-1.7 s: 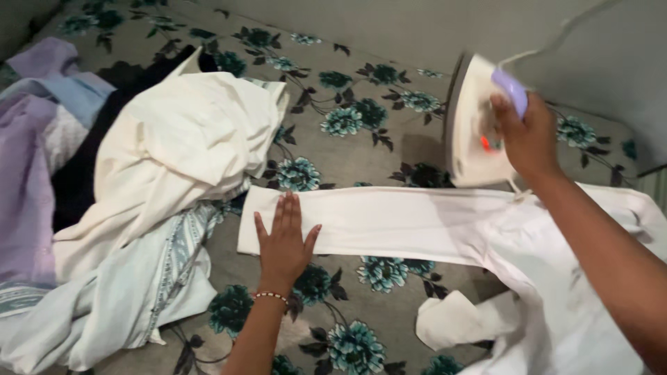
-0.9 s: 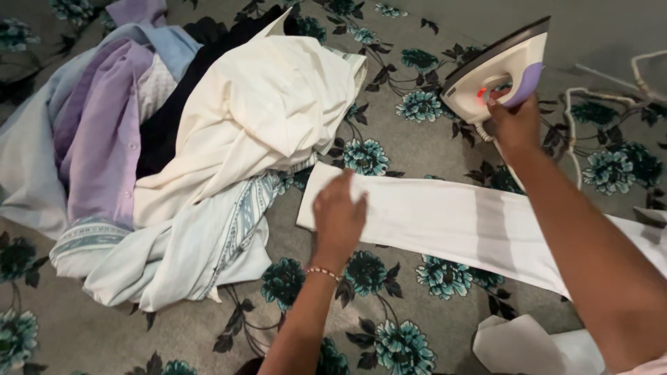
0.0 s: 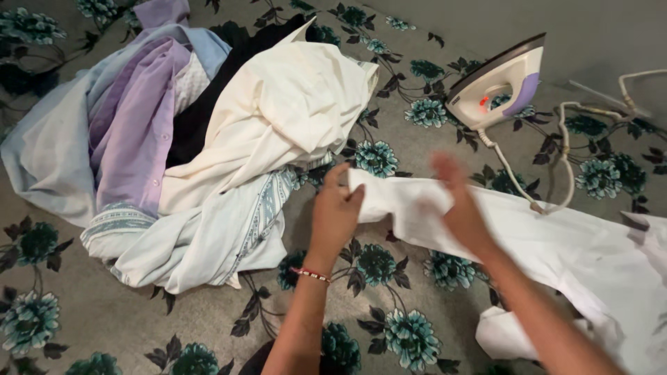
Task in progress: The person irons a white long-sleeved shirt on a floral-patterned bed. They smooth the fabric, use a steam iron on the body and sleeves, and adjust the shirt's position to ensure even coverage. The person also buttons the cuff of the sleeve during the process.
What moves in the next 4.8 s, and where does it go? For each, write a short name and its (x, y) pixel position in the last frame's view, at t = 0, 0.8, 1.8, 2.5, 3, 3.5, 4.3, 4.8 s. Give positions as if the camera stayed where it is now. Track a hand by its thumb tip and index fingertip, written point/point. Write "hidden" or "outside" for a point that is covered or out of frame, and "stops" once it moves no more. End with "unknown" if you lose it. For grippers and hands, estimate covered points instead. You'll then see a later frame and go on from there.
white long-sleeved shirt: (589, 266) (602, 285) (610, 299) (606, 301) (609, 301) stops
left hand: (364, 189)/(352, 194) (369, 246)/(367, 230) (391, 281)/(389, 273) (396, 277)/(396, 270) (399, 279)/(395, 269) (414, 270)/(403, 259) (414, 268)/(404, 258) (415, 268)/(413, 262)
right hand: (423, 199)/(440, 158) (401, 219)/(401, 202) (410, 286)/(414, 274) (413, 280)/(412, 270) (410, 282)/(410, 273) (420, 275)/(417, 269) (425, 272)/(422, 262) (416, 278)/(419, 265)

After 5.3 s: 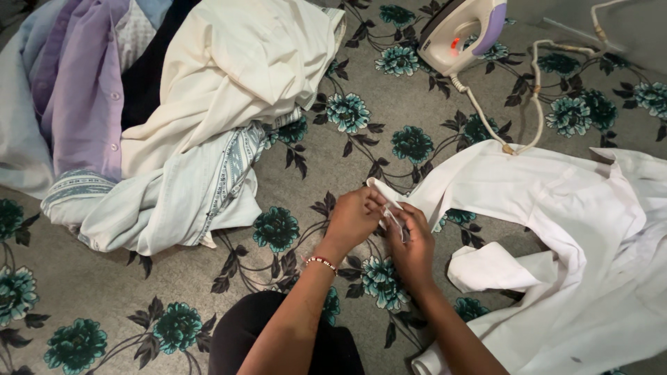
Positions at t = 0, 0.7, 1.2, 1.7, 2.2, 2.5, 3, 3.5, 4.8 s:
white long-sleeved shirt: (577, 229) (577, 229) (578, 229) (577, 230) (579, 229) (579, 231) (587, 234) (586, 241) (607, 240)
left hand: (381, 209)/(382, 204) (380, 207)/(380, 203) (380, 208)/(379, 203) (380, 208)/(379, 205) (379, 209)/(379, 206) (386, 215)/(385, 205) (383, 202)/(384, 185) (386, 186)/(385, 178) (266, 143)/(261, 151)
right hand: (388, 222)/(392, 210) (390, 219)/(389, 211) (391, 218)/(390, 214) (388, 221)/(390, 214) (385, 223)/(387, 215) (390, 218)/(390, 213) (405, 196)/(398, 191) (406, 191)/(401, 186) (463, 228)/(466, 205)

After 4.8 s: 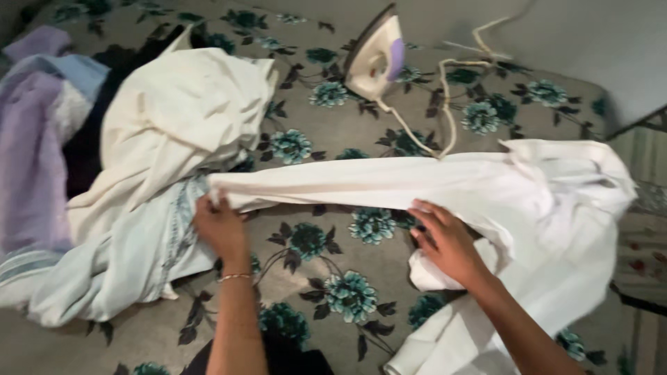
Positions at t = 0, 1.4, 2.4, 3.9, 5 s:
white long-sleeved shirt: (526, 219) (445, 259) (375, 276) (361, 243) (332, 228)
left hand: (223, 192)/(221, 199) (377, 218)/(366, 190) (269, 196)/(283, 193) (315, 311)/(313, 300) (290, 145)/(281, 128)
right hand: (414, 234)/(412, 212) (506, 239)/(498, 238) (482, 206)/(478, 193) (444, 347)/(434, 346) (529, 224)/(549, 211)

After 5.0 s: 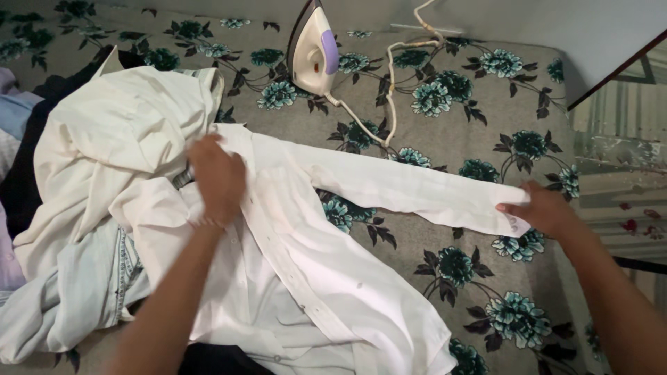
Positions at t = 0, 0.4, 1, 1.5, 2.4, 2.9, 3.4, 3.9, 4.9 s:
white and purple steam iron: (314, 50) (314, 50) (314, 50) (314, 50) (314, 50) (314, 50) (314, 50) (314, 50) (361, 223)
white long-sleeved shirt: (292, 234) (303, 236) (299, 239) (291, 230) (290, 234) (304, 246) (307, 255) (300, 250) (300, 250)
left hand: (235, 157)/(222, 141) (317, 254)/(313, 248) (309, 167)/(290, 163) (248, 140)/(261, 147) (248, 189)/(255, 185) (256, 200)/(235, 183) (299, 201)/(275, 176) (285, 208)/(263, 181) (283, 208)/(265, 183)
right hand: (499, 207)/(521, 190) (604, 154)/(606, 154) (514, 185)/(524, 162) (564, 169)/(573, 169) (586, 164)/(574, 162) (556, 194)/(574, 174) (473, 219)/(485, 189) (357, 104)/(375, 79) (350, 205)/(368, 198)

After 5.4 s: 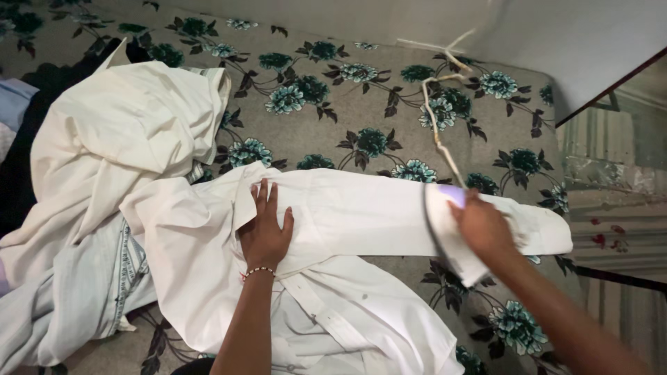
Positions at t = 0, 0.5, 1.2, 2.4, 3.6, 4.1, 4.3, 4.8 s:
white and purple steam iron: (459, 229) (512, 232) (422, 231) (578, 224) (406, 203) (523, 206) (532, 217) (481, 223)
left hand: (289, 212)/(273, 184) (289, 213)/(273, 185) (284, 213)/(267, 182) (379, 198)/(366, 167) (319, 221)/(309, 190) (300, 222)/(288, 191) (296, 227)/(282, 199) (309, 243)/(289, 217)
right hand: (454, 205)/(470, 205) (503, 205)/(517, 207) (413, 209)/(429, 202) (570, 209)/(578, 200) (392, 190)/(406, 177) (509, 200)/(516, 186) (521, 212)/(519, 195) (474, 222)/(479, 206)

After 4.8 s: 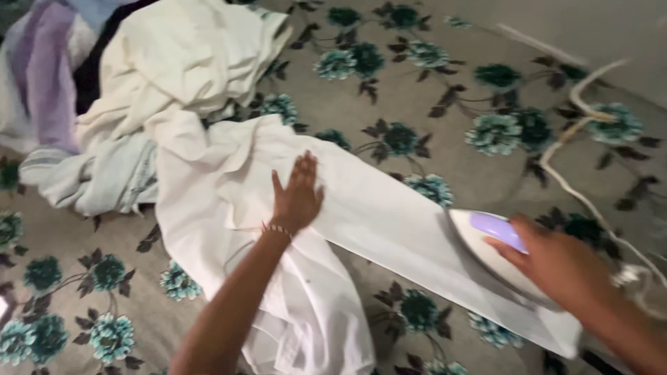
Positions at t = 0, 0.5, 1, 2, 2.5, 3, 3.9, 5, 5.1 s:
white and purple steam iron: (502, 253) (344, 166) (368, 205) (516, 288) (608, 311) (540, 290) (350, 195) (302, 162) (304, 141)
left hand: (320, 189)/(312, 157) (282, 202)/(276, 170) (283, 206)/(287, 178) (302, 205)/(284, 174) (303, 202)/(286, 171) (310, 201)/(293, 166) (322, 228)/(267, 184) (323, 224)/(248, 198) (322, 224)/(248, 199)
right hand: (494, 248)/(515, 234) (322, 148)/(343, 137) (351, 190)/(375, 178) (502, 276)/(528, 261) (605, 298)/(630, 283) (535, 281)/(566, 268) (333, 178)/(353, 162) (280, 150)/(297, 133) (282, 125)/(300, 109)

